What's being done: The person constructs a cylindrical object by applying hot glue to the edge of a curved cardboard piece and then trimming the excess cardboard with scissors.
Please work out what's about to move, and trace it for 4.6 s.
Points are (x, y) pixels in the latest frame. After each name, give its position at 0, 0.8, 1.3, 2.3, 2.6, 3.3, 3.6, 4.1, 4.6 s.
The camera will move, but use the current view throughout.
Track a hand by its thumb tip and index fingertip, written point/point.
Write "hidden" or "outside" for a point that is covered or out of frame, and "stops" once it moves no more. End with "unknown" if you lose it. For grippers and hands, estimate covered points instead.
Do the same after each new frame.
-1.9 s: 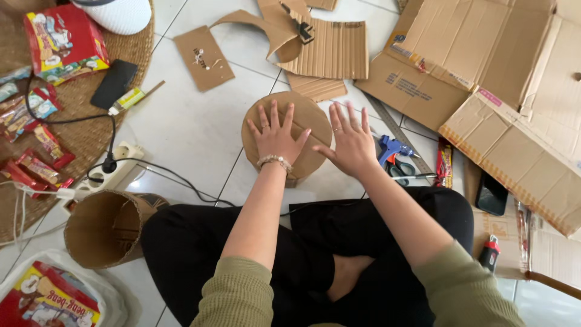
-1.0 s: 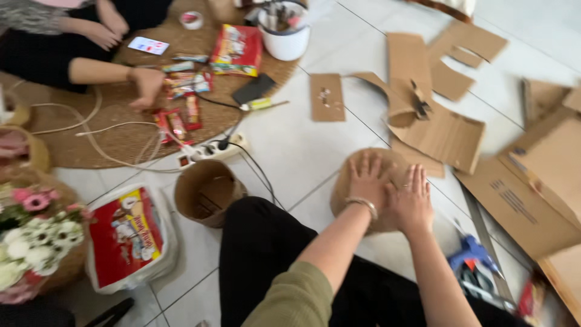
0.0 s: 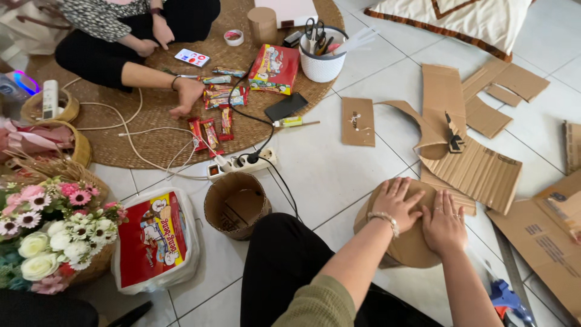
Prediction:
left hand: (425, 218)/(426, 196) (421, 223)/(420, 195) (350, 143)/(393, 130) (418, 217)/(423, 191) (417, 218)/(421, 191) (415, 231)/(423, 206) (416, 237)/(418, 206) (417, 246)/(419, 211) (422, 220)/(425, 199)
right hand: (422, 210)/(440, 195) (419, 211)/(431, 193) (415, 212)/(429, 194) (418, 214)/(434, 194) (418, 215)/(434, 195) (417, 214)/(434, 195) (416, 212)/(434, 192) (420, 220)/(436, 202) (419, 224)/(441, 203)

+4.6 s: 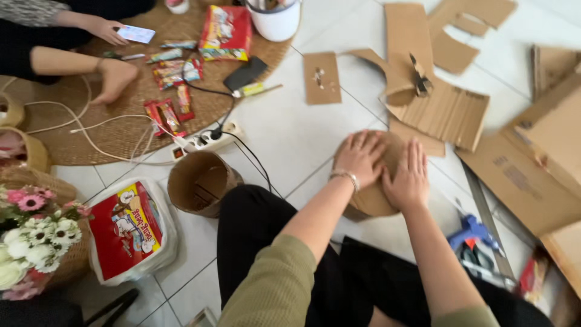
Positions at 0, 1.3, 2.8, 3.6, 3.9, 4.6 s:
wide cardboard cylinder with round base: (374, 176) (374, 176) (374, 176) (374, 176) (374, 176) (391, 159)
left hand: (386, 171)/(389, 150) (386, 171)/(390, 148) (383, 162)/(380, 138) (383, 168)/(387, 144) (388, 168)/(388, 144) (325, 144)/(340, 143)
right hand: (384, 175)/(405, 151) (400, 154)/(425, 141) (384, 171)/(406, 154) (383, 159)/(408, 145) (429, 163)/(433, 147) (455, 207)/(441, 187)

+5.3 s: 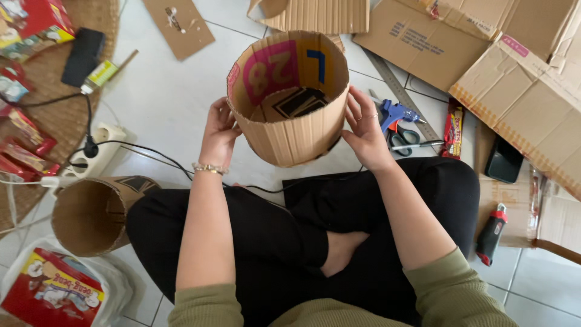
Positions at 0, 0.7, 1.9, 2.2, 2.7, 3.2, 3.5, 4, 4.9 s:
wide cardboard cylinder with round base: (289, 98) (281, 116) (281, 116) (278, 120) (278, 121) (275, 115) (279, 117) (273, 124) (273, 117)
left hand: (244, 139)/(230, 105) (215, 97)/(227, 98) (248, 88)/(249, 63) (246, 81)/(259, 67) (227, 65)/(239, 60) (223, 83)/(233, 82) (221, 90)/(227, 87) (225, 137)/(224, 127) (223, 130)/(218, 110)
right hand: (340, 140)/(354, 94) (370, 110)/(365, 110) (308, 105)/(317, 75) (316, 113)/(305, 86) (313, 91)/(311, 79) (305, 88)/(305, 84) (307, 85)/(305, 105) (357, 92)/(345, 100) (333, 116)/(332, 97)

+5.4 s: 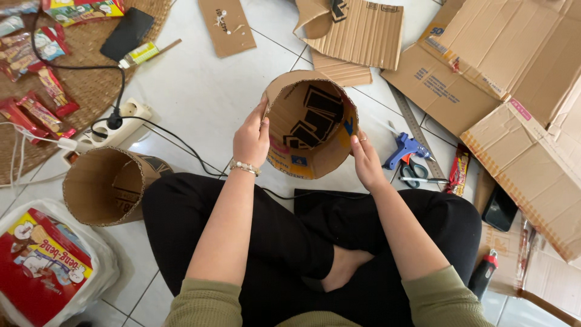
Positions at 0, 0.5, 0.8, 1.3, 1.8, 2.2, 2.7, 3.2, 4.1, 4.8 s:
left hand: (266, 122)/(267, 104) (266, 118)/(272, 107) (270, 116)/(269, 101) (274, 140)/(276, 115) (282, 148)/(269, 112) (287, 146)/(269, 110) (323, 176)/(320, 176) (320, 175)/(319, 173) (294, 155)/(297, 129) (302, 178)/(298, 170)
right hand: (351, 139)/(350, 124) (366, 139)/(361, 136) (366, 137)/(361, 136) (359, 140)/(364, 135) (370, 137)/(370, 119) (365, 140)/(373, 120) (343, 164)/(354, 152) (337, 170)/(349, 141) (314, 185)/(307, 173) (314, 181)/(319, 182)

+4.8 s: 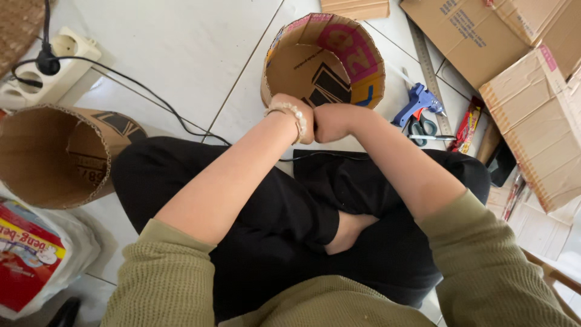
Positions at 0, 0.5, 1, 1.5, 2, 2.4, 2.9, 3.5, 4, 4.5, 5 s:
wide cardboard cylinder with round base: (323, 69) (324, 71) (322, 72) (321, 74) (321, 74) (322, 73) (320, 72) (324, 27) outside outside outside
blue hot glue gun: (419, 101) (419, 101) (419, 101) (419, 101) (419, 101) (419, 101) (419, 101) (420, 97) (545, 81) (415, 111) (402, 108)
left hand: (308, 140)/(300, 128) (310, 142)/(298, 138) (305, 140)/(298, 136) (314, 111)/(315, 109) (303, 108)/(302, 111) (300, 113)/(294, 122) (317, 150)/(312, 134) (314, 62)/(300, 54) (242, 46)/(232, 31) (251, 62)/(236, 59) (255, 72)/(243, 71)
right hand: (320, 142)/(323, 142) (322, 139)/(331, 144) (324, 142)/(329, 145) (319, 144)/(324, 149) (321, 142)/(327, 146) (323, 141)/(327, 146) (354, 131)/(363, 112) (405, 116)/(433, 105) (477, 134)/(495, 105) (376, 135)/(391, 127) (363, 121)/(374, 104)

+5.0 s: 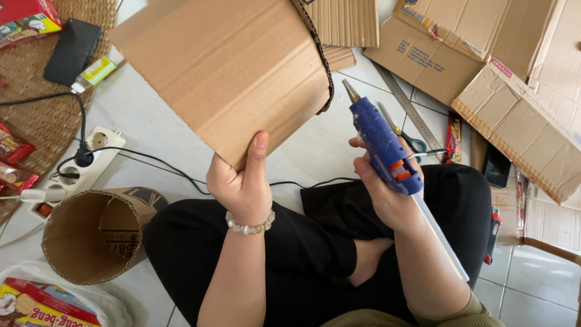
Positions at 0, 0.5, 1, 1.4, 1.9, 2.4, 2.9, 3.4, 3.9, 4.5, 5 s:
wide cardboard cylinder with round base: (227, 73) (221, 75) (248, 79) (257, 79) (256, 78) (251, 78) (252, 78) (259, 79) (259, 80) (265, 97) (270, 114)
blue hot glue gun: (385, 145) (372, 147) (374, 151) (385, 160) (385, 159) (389, 157) (389, 159) (394, 154) (390, 155) (359, 150) (388, 139)
left hand: (263, 141)/(253, 142) (261, 144)/(253, 147) (263, 144)/(254, 142) (268, 148)/(257, 143) (272, 151)/(262, 145) (273, 149)/(264, 146) (271, 147)/(261, 143) (279, 146)/(268, 142) (277, 144)/(268, 141) (309, 133)/(294, 142) (304, 158)/(295, 152)
right hand: (357, 162)/(362, 146) (349, 163)/(356, 153) (352, 158)/(366, 150) (360, 168)/(373, 162) (359, 166)/(373, 162) (367, 167)/(382, 169) (369, 166)/(383, 170) (373, 162)/(385, 165) (371, 165)/(383, 169) (349, 165)/(352, 169) (371, 149)/(369, 151)

